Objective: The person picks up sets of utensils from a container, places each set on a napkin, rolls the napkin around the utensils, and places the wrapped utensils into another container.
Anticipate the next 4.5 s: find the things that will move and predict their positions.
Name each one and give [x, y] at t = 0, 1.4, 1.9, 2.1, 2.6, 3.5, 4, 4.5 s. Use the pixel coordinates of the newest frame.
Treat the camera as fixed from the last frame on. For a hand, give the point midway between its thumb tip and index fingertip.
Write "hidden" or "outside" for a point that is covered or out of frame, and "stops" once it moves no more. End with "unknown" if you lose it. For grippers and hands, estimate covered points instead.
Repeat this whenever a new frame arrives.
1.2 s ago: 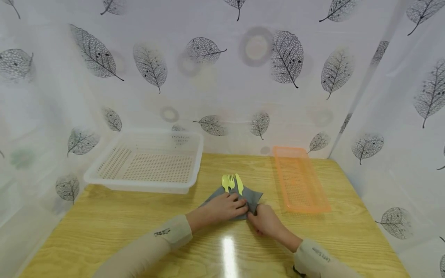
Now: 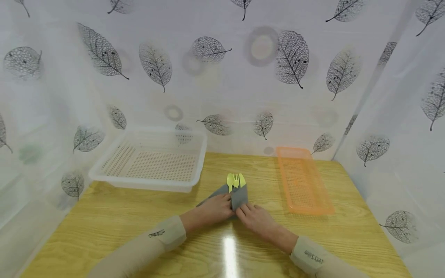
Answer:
gray cloth napkin: [235, 200] [232, 201] [230, 202] [229, 202] [225, 201] stops
left hand: [233, 210] [223, 209] [225, 209] [227, 205] [225, 218] [227, 227] stops
right hand: [241, 214] [240, 216] [234, 209] stops

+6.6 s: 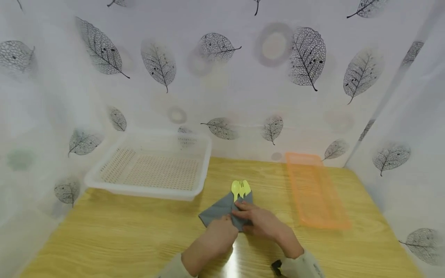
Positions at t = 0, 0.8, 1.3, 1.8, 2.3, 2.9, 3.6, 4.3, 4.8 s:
left hand: [231, 237] [231, 237] [228, 237] [227, 236] [228, 237] [228, 239] [230, 236] [211, 223] [210, 218]

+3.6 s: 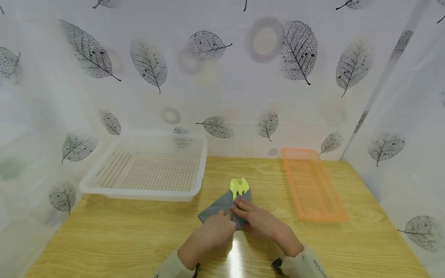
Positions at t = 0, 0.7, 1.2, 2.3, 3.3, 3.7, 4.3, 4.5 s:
gray cloth napkin: [227, 206] [228, 211] [228, 210] [232, 209] [236, 210] [239, 207] stops
left hand: [229, 235] [210, 223] [208, 218] [220, 223] [230, 223] [235, 223] stops
right hand: [237, 216] [236, 219] [237, 218] [237, 218] [239, 215] [241, 218] [246, 223] [245, 221]

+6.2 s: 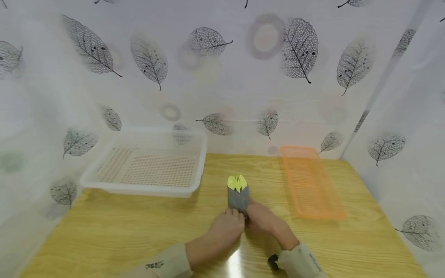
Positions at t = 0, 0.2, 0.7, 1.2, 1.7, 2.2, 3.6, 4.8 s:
right hand: [245, 219] [244, 219] [238, 211] [240, 213] [246, 216] [258, 219] [255, 209] [255, 213]

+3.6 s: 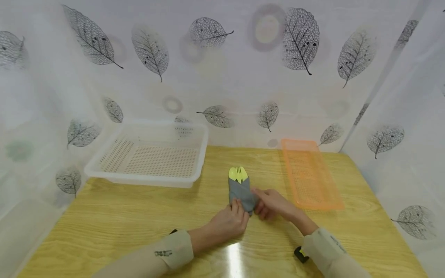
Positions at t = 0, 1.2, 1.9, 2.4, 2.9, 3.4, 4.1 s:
left hand: [241, 213] [239, 212] [236, 196] stops

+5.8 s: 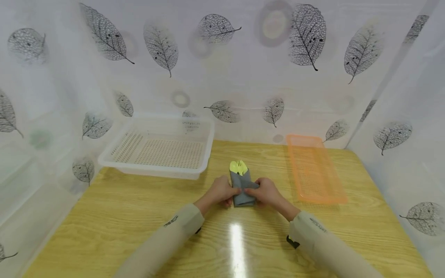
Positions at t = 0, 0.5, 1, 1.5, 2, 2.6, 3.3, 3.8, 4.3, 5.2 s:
gray cloth napkin: [242, 188] [243, 188] [242, 189] [241, 188] [241, 187] [246, 173] [251, 161] [246, 162] [241, 161] [244, 164]
yellow plastic utensil set: [238, 169] [239, 169] [240, 168] [241, 168] [241, 165] [244, 148] [245, 133] [237, 134] [231, 135] [233, 136]
left hand: [237, 196] [237, 196] [236, 198] [234, 196] [233, 192] [246, 174] [250, 159] stops
right hand: [249, 192] [248, 192] [245, 192] [242, 192] [242, 189] [249, 177] [261, 161] [260, 160] [257, 165] [258, 162]

